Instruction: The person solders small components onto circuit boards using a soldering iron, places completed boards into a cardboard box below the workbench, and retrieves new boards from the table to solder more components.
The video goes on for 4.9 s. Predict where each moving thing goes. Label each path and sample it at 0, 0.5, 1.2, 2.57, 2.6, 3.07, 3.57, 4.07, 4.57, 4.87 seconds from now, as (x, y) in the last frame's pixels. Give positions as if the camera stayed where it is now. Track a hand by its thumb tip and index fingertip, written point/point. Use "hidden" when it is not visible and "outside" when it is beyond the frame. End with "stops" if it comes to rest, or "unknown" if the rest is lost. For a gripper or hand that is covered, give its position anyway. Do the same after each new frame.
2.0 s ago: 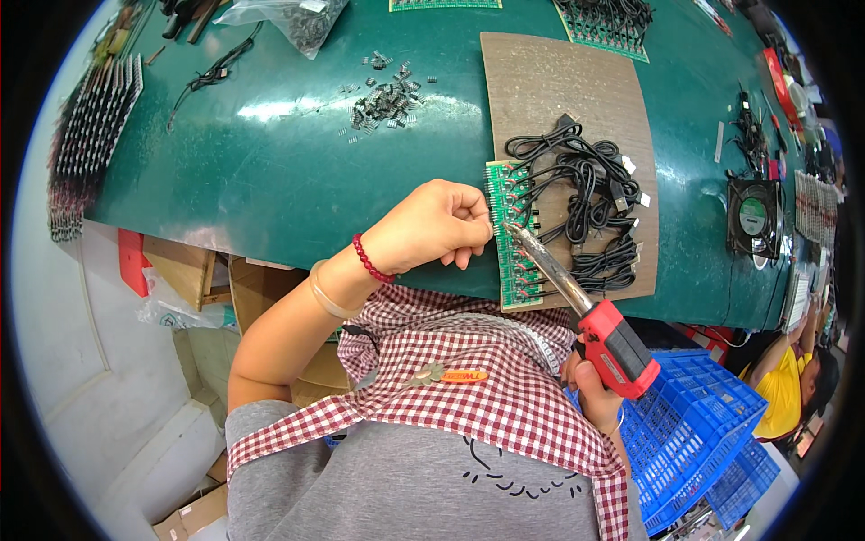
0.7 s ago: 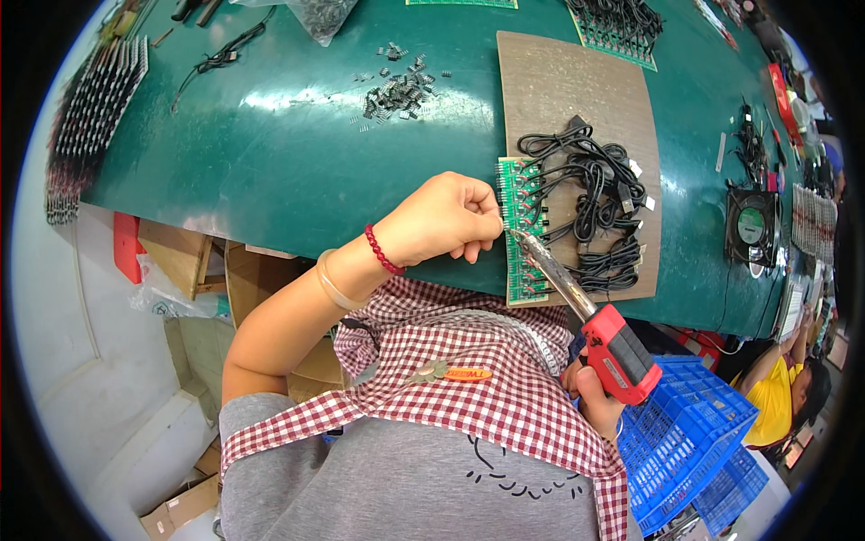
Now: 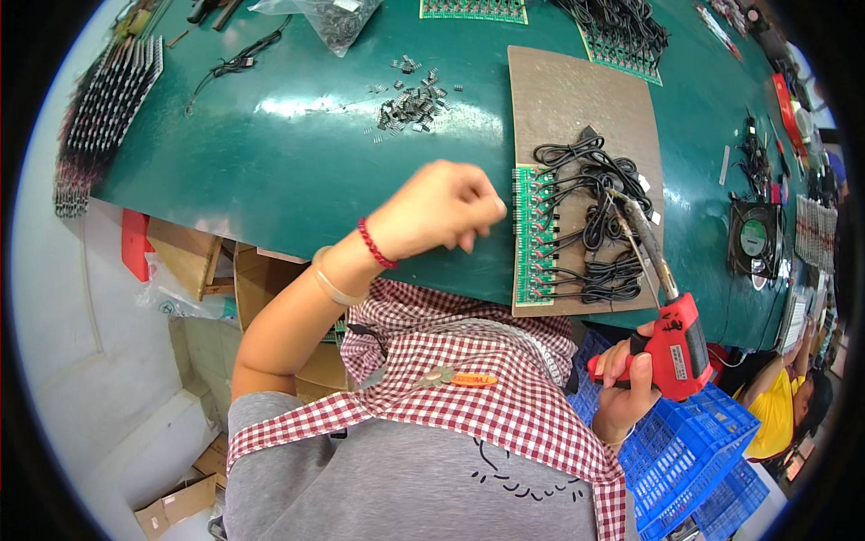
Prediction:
red soldering gun: (677, 325) (689, 327) (620, 289) (602, 344) (602, 344) (601, 348) (602, 345) (604, 353) (633, 352) (637, 349)
left hand: (497, 210)/(489, 218) (416, 126)/(411, 122) (551, 331)/(548, 330) (508, 242)/(503, 247) (507, 242)/(502, 247) (508, 242)/(503, 247) (508, 241)/(502, 248) (509, 241)/(503, 248) (491, 206)/(481, 205) (426, 128)/(415, 123)
right hand: (647, 353)/(647, 324) (659, 353)/(657, 323) (558, 342)/(578, 313) (566, 383)/(571, 369) (565, 383)/(570, 369) (569, 381)/(570, 379) (569, 380)/(582, 359) (564, 390)/(572, 372) (595, 380)/(605, 353) (599, 381)/(607, 352)

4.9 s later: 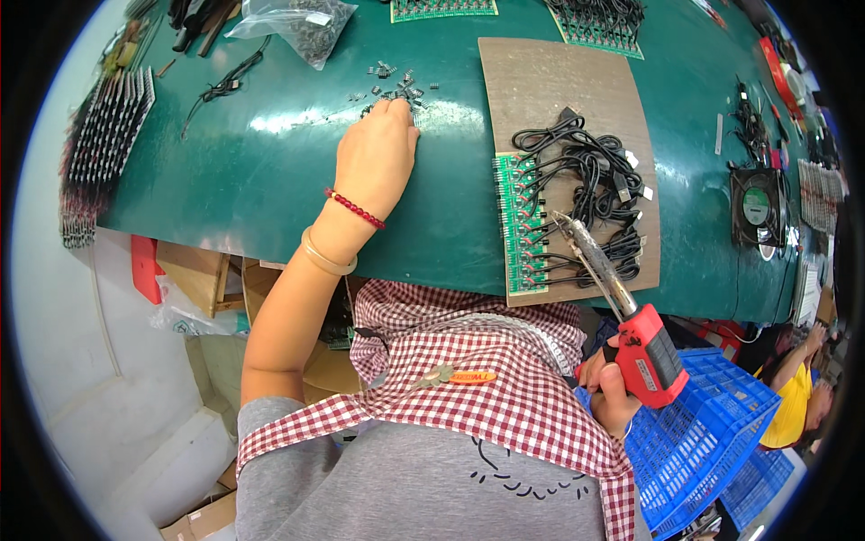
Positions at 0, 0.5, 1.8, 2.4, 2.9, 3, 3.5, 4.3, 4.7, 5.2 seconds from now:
red soldering gun: (642, 333) (592, 277) (631, 339) (605, 339) (610, 342) (605, 341) (607, 347) (650, 338) (659, 309) (610, 275)
left hand: (413, 129)/(402, 126) (536, 320)/(531, 322) (502, 248)/(494, 252) (501, 250)/(495, 252) unknown
right hand: (605, 367)/(611, 338) (548, 333)/(558, 309) (603, 373)/(609, 342) (573, 376)/(579, 369) (573, 378)/(579, 372) (575, 377)/(581, 372) (571, 384)/(577, 375) (615, 373)/(622, 338) (594, 347)/(619, 309) (558, 333)/(573, 296)

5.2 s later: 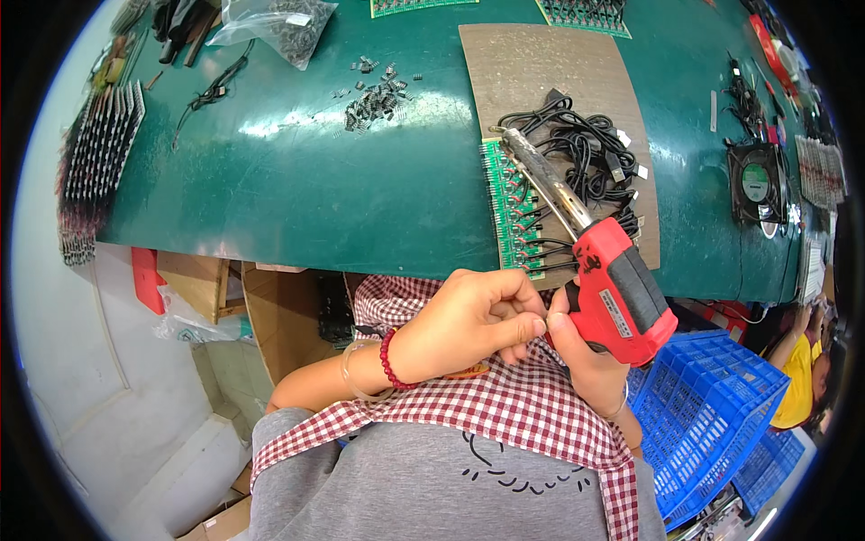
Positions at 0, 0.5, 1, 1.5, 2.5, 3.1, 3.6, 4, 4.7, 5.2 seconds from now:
red soldering gun: (605, 257) (655, 255) (633, 214) (657, 280) (612, 328) (608, 330) (609, 329) (609, 336) (620, 338) (743, 345)
left hand: (539, 324)/(536, 320) (495, 273)/(492, 275) (490, 242)/(483, 250) (490, 240)/(481, 249) unknown
right hand: (554, 321)/(568, 281) (595, 306)/(618, 265) (588, 269)/(601, 232) (628, 328)/(624, 291) (583, 368)/(584, 351) (581, 369)/(581, 362) (579, 369)/(582, 356) (576, 375)/(577, 366) (585, 375)/(588, 359) (719, 368)/(714, 332)

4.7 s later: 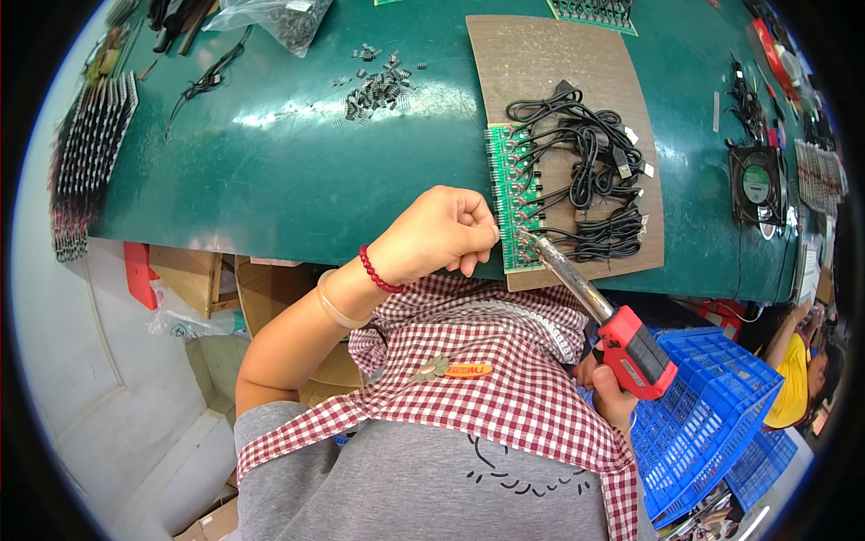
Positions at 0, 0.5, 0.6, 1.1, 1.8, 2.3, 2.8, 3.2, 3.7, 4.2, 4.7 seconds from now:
red soldering gun: (623, 334) (744, 344) (776, 347) (785, 282) (771, 347) (588, 267) (619, 277) (618, 330) (607, 335) stops
left hand: (492, 237)/(489, 241) (400, 127)/(388, 114) (368, 121)/(356, 108) (375, 113)/(368, 111) (413, 135)/(415, 141) (530, 319)/(529, 315) (503, 277)/(498, 279) (495, 245)/(487, 256) stops
right hand: (587, 371)/(590, 355) (721, 366)/(716, 330) (758, 356)/(759, 330) (772, 274)/(766, 280) (748, 346)/(752, 325) (541, 329)/(558, 296) (558, 328)/(568, 315) (590, 365)/(600, 334) (574, 370)/(580, 358) stops

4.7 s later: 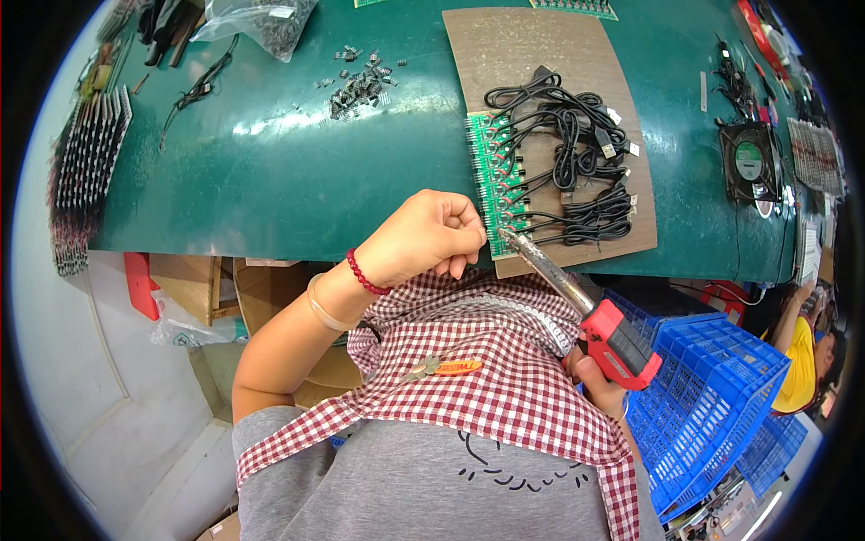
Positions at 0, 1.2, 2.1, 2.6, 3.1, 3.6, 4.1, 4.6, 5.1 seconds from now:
red soldering gun: (605, 326) (631, 328) (658, 277) (610, 260) (614, 275) (611, 330) (600, 330) (605, 330) (603, 337)
left hand: (482, 238)/(476, 244) (445, 187)/(436, 178) (493, 258)/(491, 254) (540, 314)/(535, 318) (500, 289)/(496, 291) (485, 250)/(477, 259) stops
right hand: (569, 365)/(575, 353) (596, 363)/(596, 334) (589, 321)/(609, 278) (552, 321)/(572, 280) (558, 326)/(572, 289) (582, 368)/(588, 337) (571, 367)/(576, 356) (574, 368)/(579, 360) (570, 375)/(575, 365)

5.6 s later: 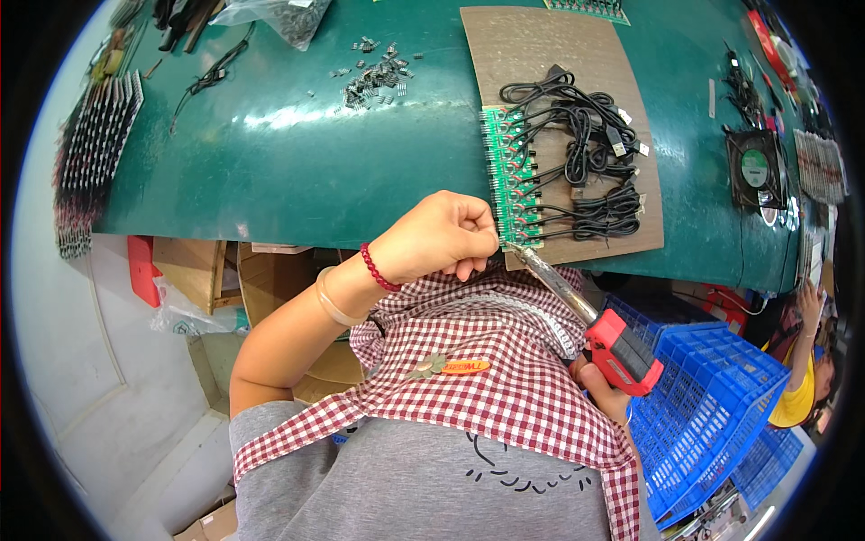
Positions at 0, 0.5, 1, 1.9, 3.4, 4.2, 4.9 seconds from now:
red soldering gun: (610, 335) (615, 333) (624, 330) (721, 319) (738, 290) (761, 302) (749, 324)
green circuit board with black cables: (526, 174) (526, 174) (526, 174) (562, 164) (314, 382) hidden hidden
left hand: (497, 243)/(489, 250) (496, 244)/(488, 251) (494, 244)/(486, 252) (553, 145)/(562, 137) (217, 291)/(241, 291) outside outside
right hand: (578, 369)/(584, 355) (579, 372)/(584, 358) (587, 364)/(593, 346) (696, 337)/(696, 311) (715, 308)/(715, 280) (744, 312)/(743, 295) (734, 329)/(734, 314)

